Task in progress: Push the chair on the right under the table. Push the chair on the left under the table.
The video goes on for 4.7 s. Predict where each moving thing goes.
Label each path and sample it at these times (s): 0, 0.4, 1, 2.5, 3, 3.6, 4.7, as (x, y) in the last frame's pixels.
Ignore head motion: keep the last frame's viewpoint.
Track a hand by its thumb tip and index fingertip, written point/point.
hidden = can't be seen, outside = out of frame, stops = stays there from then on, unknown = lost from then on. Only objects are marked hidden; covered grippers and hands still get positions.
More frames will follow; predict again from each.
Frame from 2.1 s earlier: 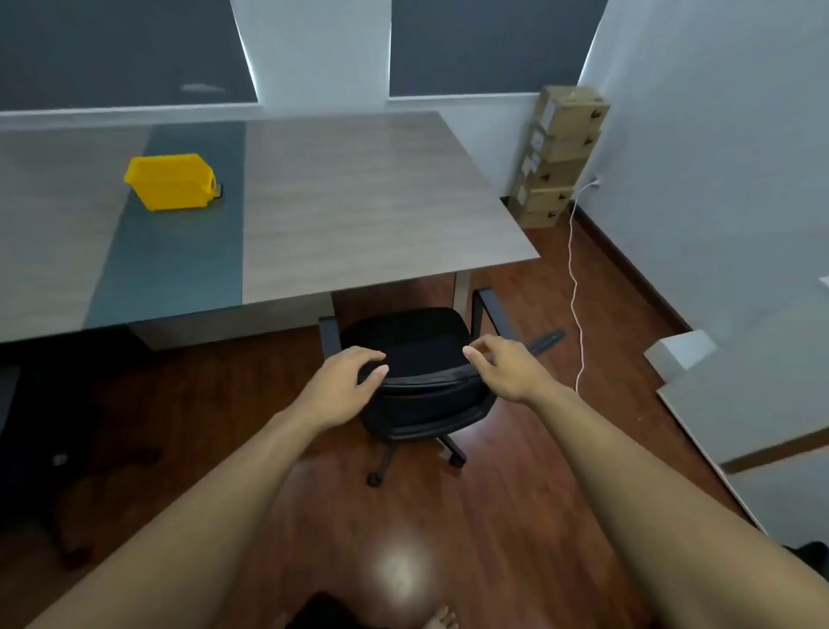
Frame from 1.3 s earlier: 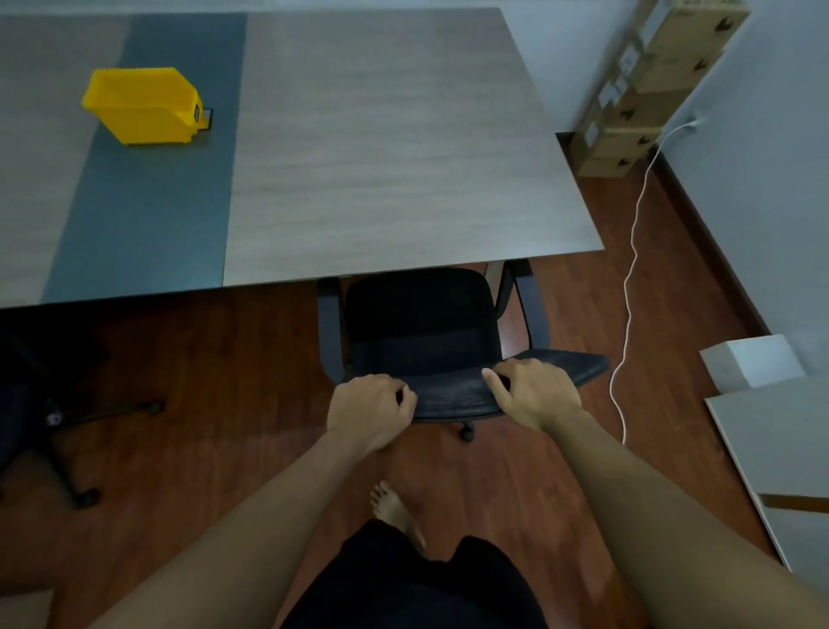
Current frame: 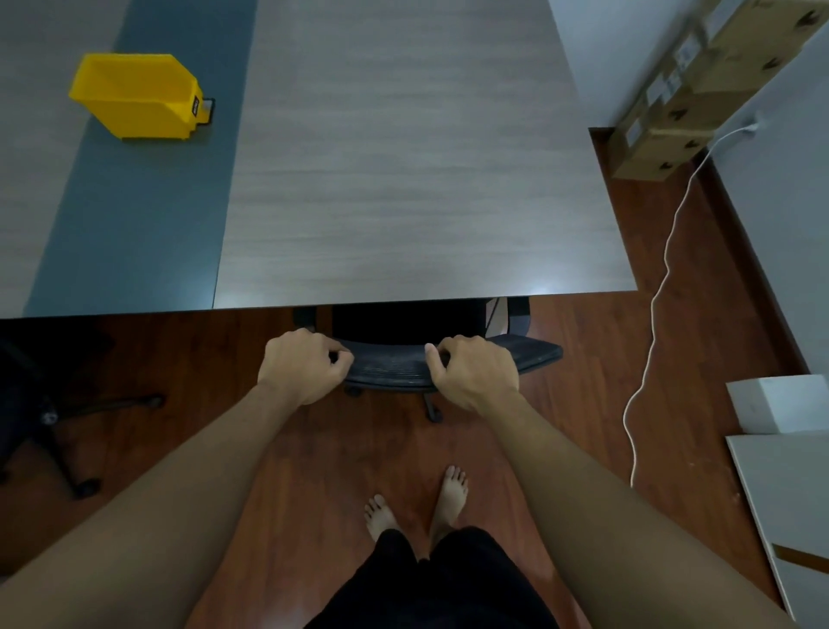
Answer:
black wheeled office chair: (417, 355) (398, 343) (389, 346) hidden hidden hidden (360, 345)
black wheeled office chair: (26, 399) (26, 399) (26, 399) (26, 399) (26, 399) outside outside
left hand: (344, 348)/(342, 354) (336, 326)/(336, 332) (327, 322)/(327, 309) outside outside outside outside
right hand: (430, 343)/(445, 356) (421, 316)/(435, 328) (389, 312)/(413, 313) outside outside outside outside

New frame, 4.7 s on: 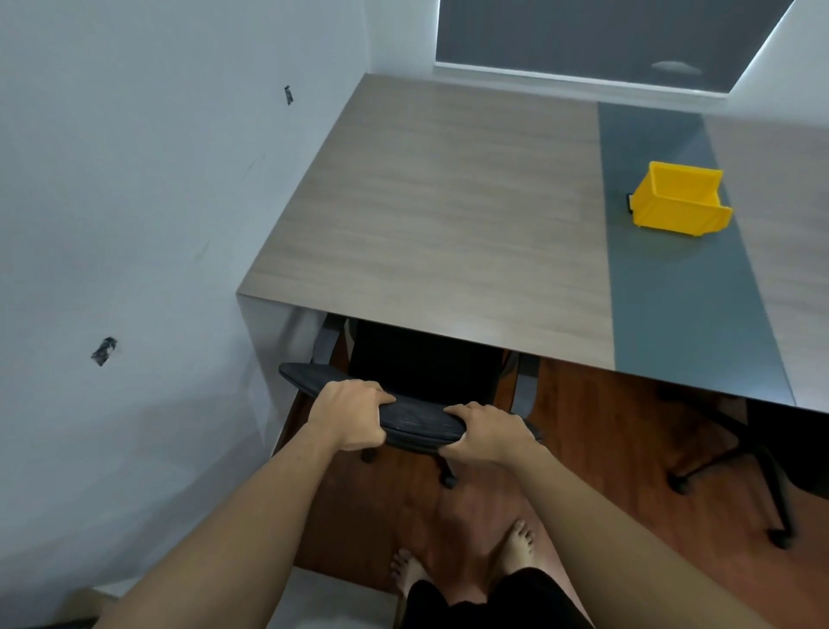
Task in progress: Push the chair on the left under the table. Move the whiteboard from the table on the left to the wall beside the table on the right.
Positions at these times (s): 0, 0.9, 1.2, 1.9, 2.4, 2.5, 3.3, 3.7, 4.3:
black wheeled office chair: (417, 402) (436, 374) (433, 374) (431, 369) (424, 370) stops
left hand: (386, 430)/(400, 397) (420, 351)/(426, 329) (419, 351)/(425, 330) (443, 363)/(434, 330) (636, 334)/(603, 311) (657, 338)/(627, 314) (665, 354)/(650, 324) (659, 352)/(649, 321) (656, 333)/(647, 302)
right hand: (436, 446)/(444, 408) (466, 362)/(471, 340) (465, 362)/(471, 341) (475, 363)/(488, 344) (705, 343)/(698, 337) (729, 351)/(726, 339) (700, 359)/(718, 337) (697, 358)/(718, 333) (693, 338)/(713, 316)

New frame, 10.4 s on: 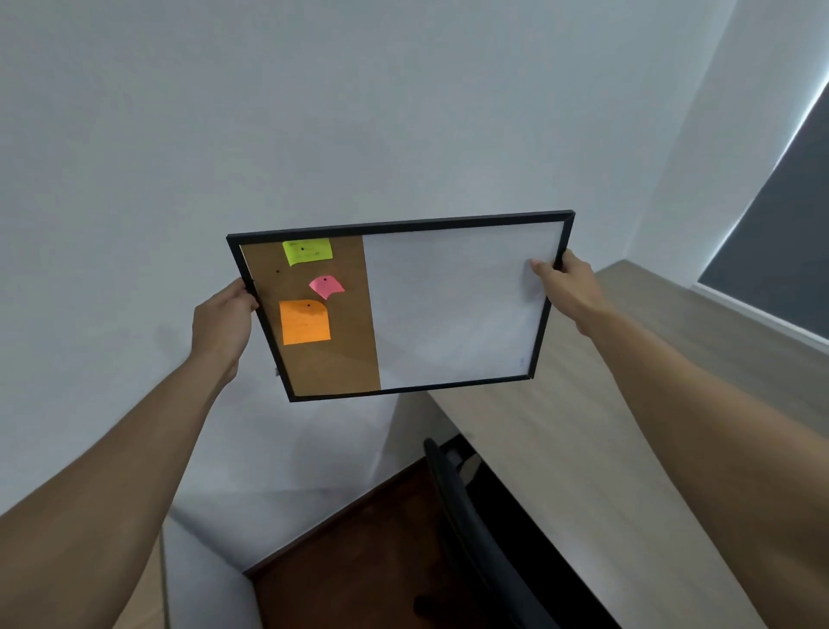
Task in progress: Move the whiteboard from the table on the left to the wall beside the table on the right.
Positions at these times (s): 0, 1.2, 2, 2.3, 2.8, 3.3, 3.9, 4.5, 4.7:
black-framed whiteboard with cork panel and sticky notes: (405, 307) (469, 300) (478, 296) (483, 296) (478, 297) stops
left hand: (255, 308)/(274, 282) (395, 301)/(385, 301) (411, 294)/(405, 299) (419, 292)/(410, 300) (419, 289)/(419, 304) (431, 291)/(412, 307) (446, 305)/(415, 319) (507, 341)/(470, 342) (530, 360)/(493, 351)
right hand: (534, 259)/(539, 261) (536, 261)/(536, 257) (534, 260)/(536, 252) (537, 256)/(543, 250) (529, 258)/(546, 246) (532, 260)/(553, 250) (552, 280)/(568, 271) (592, 336)/(609, 326) (609, 367)/(634, 357)

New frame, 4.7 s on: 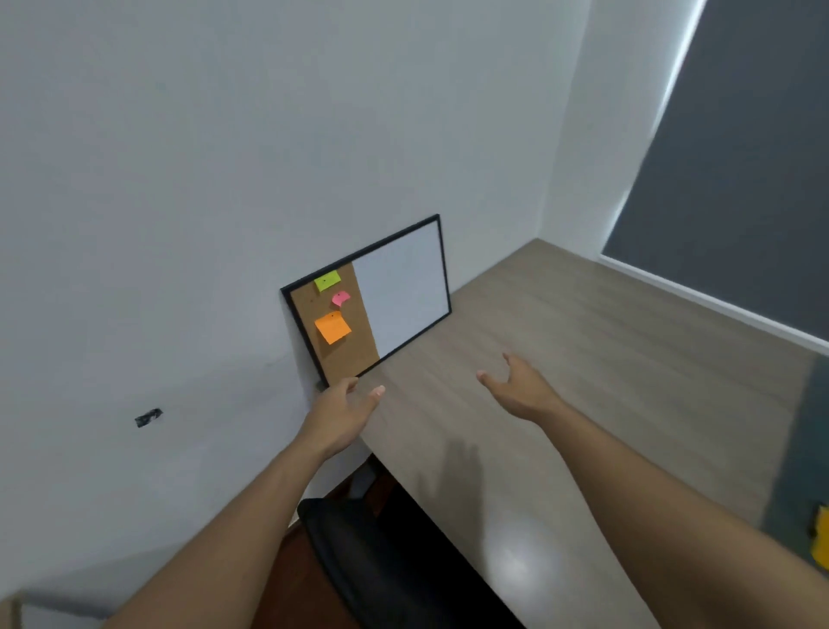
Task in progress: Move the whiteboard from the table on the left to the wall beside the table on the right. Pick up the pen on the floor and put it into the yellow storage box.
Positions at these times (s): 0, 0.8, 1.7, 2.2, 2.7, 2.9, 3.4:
left hand: (384, 382)/(356, 372) (614, 600)/(586, 529) unknown
right hand: (478, 372)/(509, 354) outside unknown

